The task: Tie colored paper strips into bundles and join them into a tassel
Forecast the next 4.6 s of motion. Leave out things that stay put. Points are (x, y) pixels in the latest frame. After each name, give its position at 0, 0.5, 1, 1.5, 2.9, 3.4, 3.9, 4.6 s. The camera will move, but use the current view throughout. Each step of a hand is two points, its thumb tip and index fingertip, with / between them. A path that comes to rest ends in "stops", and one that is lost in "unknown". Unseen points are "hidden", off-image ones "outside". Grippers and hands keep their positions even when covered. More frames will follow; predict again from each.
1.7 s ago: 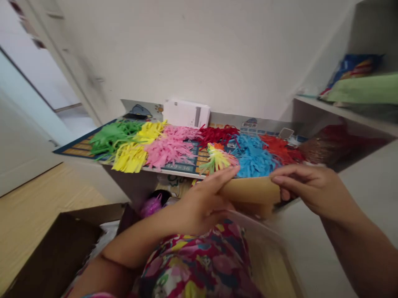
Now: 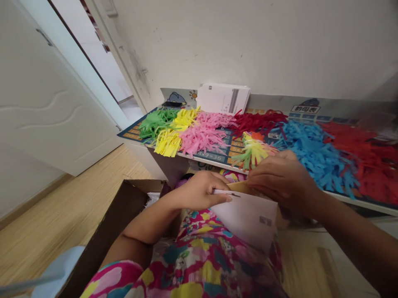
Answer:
tan folded paper sheet: (244, 188) (246, 167) (246, 166) (250, 167) (255, 187) (326, 150) stops
white packaging bag with tassel garland picture: (248, 218) (247, 198) (259, 192) (262, 193) (248, 213) (233, 190) (228, 159) (231, 136)
left hand: (235, 200)/(232, 204) (233, 184)/(230, 189) (236, 184)/(236, 187) (242, 186)/(242, 190) (221, 188)/(216, 188) (207, 174)/(205, 174) unknown
right hand: (251, 184)/(246, 187) (282, 188)/(286, 191) (244, 186)/(245, 190) (247, 184)/(247, 189) (265, 203)/(259, 198) (341, 159)/(346, 160) (271, 182)/(261, 176) (234, 166)/(228, 166)

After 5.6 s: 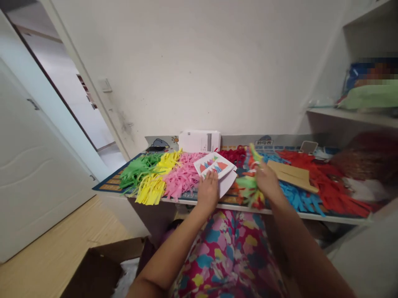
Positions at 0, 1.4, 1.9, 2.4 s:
white packaging bag with tassel garland picture: (215, 170) (225, 174) (228, 177) (231, 187)
multicolored paper tassel bundle: hidden (270, 193) (267, 199) (279, 209)
left hand: (213, 183)/(218, 172) (229, 188)/(231, 179) (237, 195)/(239, 188) (216, 164)/(207, 164)

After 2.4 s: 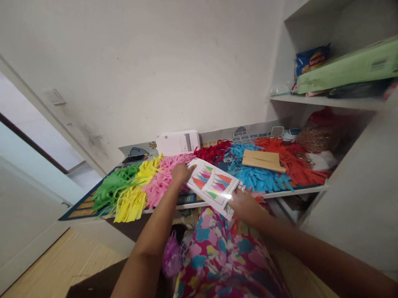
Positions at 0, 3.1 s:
white packaging bag with tassel garland picture: (213, 185) (234, 218)
left hand: (196, 165)/(188, 166) (208, 245)/(209, 229)
right hand: (233, 205)/(227, 204) (245, 210)/(250, 199)

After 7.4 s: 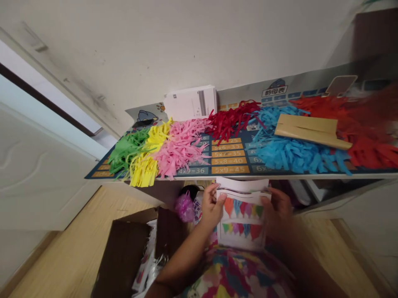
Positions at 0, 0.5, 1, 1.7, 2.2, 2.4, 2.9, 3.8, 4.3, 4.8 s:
white packaging bag with tassel garland picture: (243, 214) (241, 214) (242, 212) (240, 216) (241, 218) (241, 218) (240, 220) (241, 220) (242, 223) (241, 225)
left hand: (223, 195)/(216, 186) (222, 188)/(219, 190) (225, 187)/(228, 185) (226, 198)/(230, 196) (229, 195)/(230, 188) (231, 196)/(232, 188) (241, 199)/(237, 188) (238, 191)/(240, 187) (231, 193)/(230, 191) (229, 194)/(219, 180)
right hand: (261, 200)/(267, 191) (264, 192)/(264, 195) (258, 185)/(261, 184) (259, 196)/(250, 194) (255, 195)/(251, 189) (254, 197)/(250, 189) (250, 198)/(243, 189) (251, 193)/(241, 188) (250, 196)/(242, 192) (238, 197)/(237, 198)

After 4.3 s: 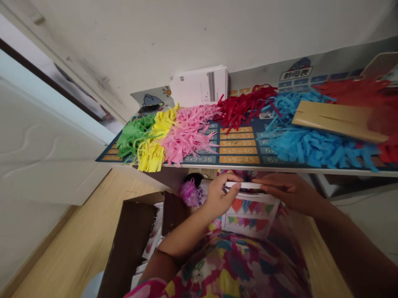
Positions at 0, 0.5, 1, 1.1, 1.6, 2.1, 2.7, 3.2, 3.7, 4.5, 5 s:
left hand: (239, 182)/(238, 180) (237, 184)/(228, 169) (241, 182)/(238, 183) (239, 179)/(233, 183) (257, 187)/(244, 183) (264, 191)/(274, 183) (265, 195)/(276, 191) (251, 200)/(254, 192) (238, 198)/(238, 190) (246, 196)/(255, 190) (248, 200)/(256, 194)
right hand: (260, 187)/(250, 182) (247, 187)/(245, 187) unknown

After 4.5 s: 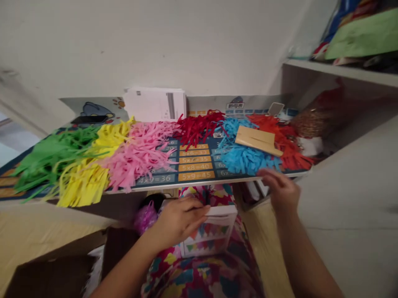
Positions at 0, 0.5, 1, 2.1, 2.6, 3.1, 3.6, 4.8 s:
tan folded paper sheet: (257, 140) (258, 138) (227, 208) hidden (204, 183) (197, 177) (207, 185) (194, 184)
white packaging bag with tassel garland picture: (210, 233) (212, 241) (220, 260) (224, 254) (219, 256) (208, 250) (206, 243) (206, 243)
left hand: (203, 216)/(211, 208) (205, 221)/(211, 212) (207, 245)/(213, 232) (201, 245)/(209, 234) (204, 251)/(209, 234) (195, 232)/(204, 217) (184, 187)/(183, 190) (190, 210)/(177, 187)
right hand: (258, 178)/(255, 171) (275, 147)/(272, 140) (239, 196)/(235, 184) unknown

